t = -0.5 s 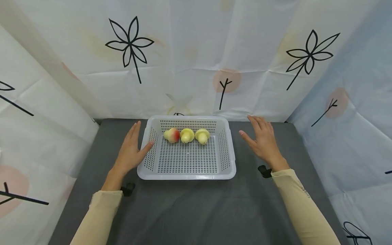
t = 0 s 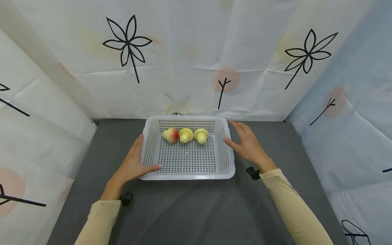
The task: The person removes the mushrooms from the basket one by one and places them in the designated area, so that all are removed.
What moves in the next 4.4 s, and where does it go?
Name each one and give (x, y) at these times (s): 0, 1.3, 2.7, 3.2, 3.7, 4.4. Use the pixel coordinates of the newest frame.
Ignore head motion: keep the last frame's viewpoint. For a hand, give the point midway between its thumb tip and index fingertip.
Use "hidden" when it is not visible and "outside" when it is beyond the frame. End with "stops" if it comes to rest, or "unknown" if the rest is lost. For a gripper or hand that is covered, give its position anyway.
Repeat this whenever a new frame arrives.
right hand: (227, 131) (202, 132) (200, 135) (199, 139) (198, 138) (203, 131)

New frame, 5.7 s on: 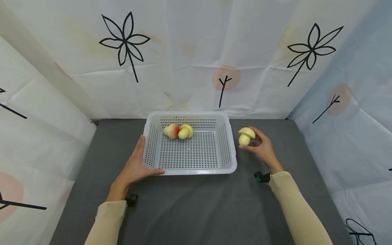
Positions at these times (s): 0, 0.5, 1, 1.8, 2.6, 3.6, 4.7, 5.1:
toy mushroom with pale yellow cap: (246, 135) (245, 140) (242, 143) stops
right hand: (245, 136) (244, 141) (241, 145) (241, 145) (239, 144) (242, 142) (223, 125) (208, 123)

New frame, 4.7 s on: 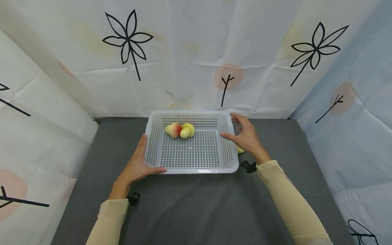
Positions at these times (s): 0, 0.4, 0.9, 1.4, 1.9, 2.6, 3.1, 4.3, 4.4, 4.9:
toy mushroom with yellow and red cap: (187, 131) (187, 131) (187, 131) (187, 131) (188, 130) (188, 130) (188, 131) (210, 129) (214, 129) (234, 130)
right hand: (225, 124) (210, 123) (194, 126) (188, 129) (185, 130) (186, 131) (186, 132) (210, 130) (213, 130) (235, 131)

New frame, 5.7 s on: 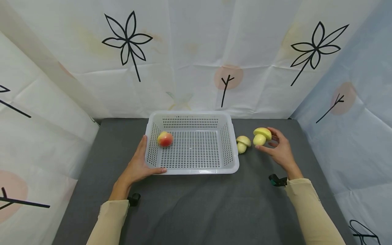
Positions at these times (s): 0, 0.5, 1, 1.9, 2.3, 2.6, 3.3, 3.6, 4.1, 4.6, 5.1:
toy mushroom with yellow and red cap: (261, 136) (261, 143) (258, 146) stops
right hand: (263, 137) (262, 143) (260, 147) (258, 147) stops

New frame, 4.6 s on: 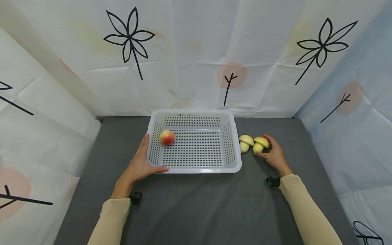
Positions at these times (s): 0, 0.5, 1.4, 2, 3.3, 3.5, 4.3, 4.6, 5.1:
right hand: (261, 145) (262, 144) (258, 134) (227, 128) (169, 132) (166, 132) (164, 142) stops

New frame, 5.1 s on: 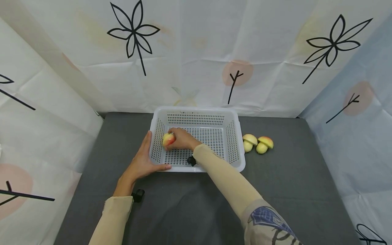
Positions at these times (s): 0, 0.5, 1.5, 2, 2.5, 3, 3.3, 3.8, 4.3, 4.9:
toy mushroom with red-topped cap: (169, 140) (172, 137) (175, 139) (177, 140) (178, 140) (175, 139) (173, 140) (173, 143) (175, 140) (188, 135)
right hand: (165, 141) (170, 138) (175, 136) (176, 139) (176, 135) (172, 139) (168, 145) (170, 148) (171, 144) (183, 137)

